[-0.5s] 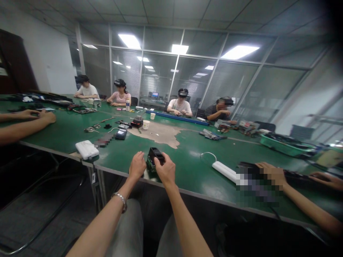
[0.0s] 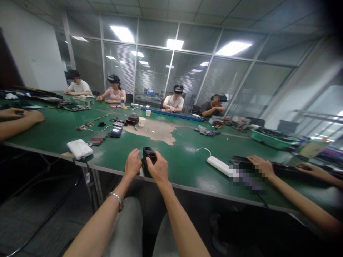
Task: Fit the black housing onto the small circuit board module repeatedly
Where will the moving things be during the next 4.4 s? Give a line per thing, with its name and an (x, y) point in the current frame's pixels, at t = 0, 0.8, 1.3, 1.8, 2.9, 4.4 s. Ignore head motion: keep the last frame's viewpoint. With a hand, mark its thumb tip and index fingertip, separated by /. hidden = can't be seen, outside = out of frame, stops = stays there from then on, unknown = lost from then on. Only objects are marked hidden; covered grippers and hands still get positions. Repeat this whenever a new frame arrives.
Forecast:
black plastic housing: (150, 156) (149, 159) (160, 148) (162, 158) (151, 154) (150, 156)
right hand: (150, 158)/(155, 152) (147, 164)/(153, 156) (159, 153)/(166, 147) (161, 162)/(167, 156) (150, 158)/(155, 152) (148, 161)/(152, 158)

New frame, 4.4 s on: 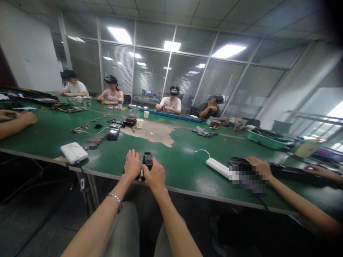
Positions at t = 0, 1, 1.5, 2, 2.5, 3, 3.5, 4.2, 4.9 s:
black plastic housing: (148, 160) (160, 160) (159, 155) (148, 157) (147, 160) (149, 155) (159, 160) (158, 161) (149, 159)
right hand: (146, 165)/(150, 162) (159, 166)/(166, 158) (158, 159)/(163, 153) (146, 162)/(152, 156) (145, 165)/(154, 157) (148, 158)/(156, 152) (159, 163)/(166, 158) (158, 166)/(165, 158) (147, 164)/(155, 155)

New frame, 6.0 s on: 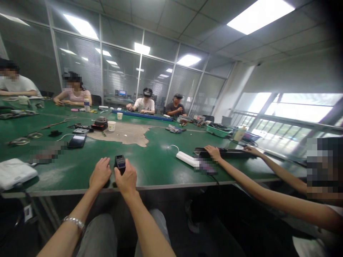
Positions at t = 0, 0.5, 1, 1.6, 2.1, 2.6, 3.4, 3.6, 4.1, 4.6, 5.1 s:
black plastic housing: (120, 163) (135, 159) (136, 162) (136, 162) (136, 162) (125, 156) (120, 164) (120, 165) (120, 166) (120, 164) (124, 154)
right hand: (117, 169)/(126, 158) (134, 162)/(141, 154) (134, 165)/(142, 157) (134, 167)/(141, 158) (135, 165)/(143, 158) (123, 159)/(131, 151) (115, 170)/(125, 158) (115, 173)/(129, 159) (115, 174)/(128, 161) (116, 172)/(126, 161) (123, 160)/(129, 153)

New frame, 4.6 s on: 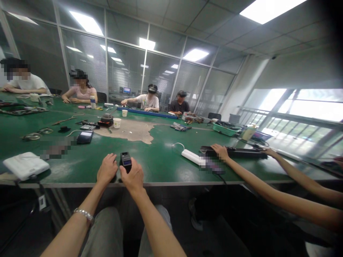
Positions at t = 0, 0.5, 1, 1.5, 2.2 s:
black plastic housing: (126, 161) (130, 151) (142, 157) (140, 159) (130, 154)
right hand: (122, 167)/(132, 158) (130, 156)/(135, 149) (141, 162)/(147, 155) (137, 164)/(149, 154) (128, 159)/(135, 151)

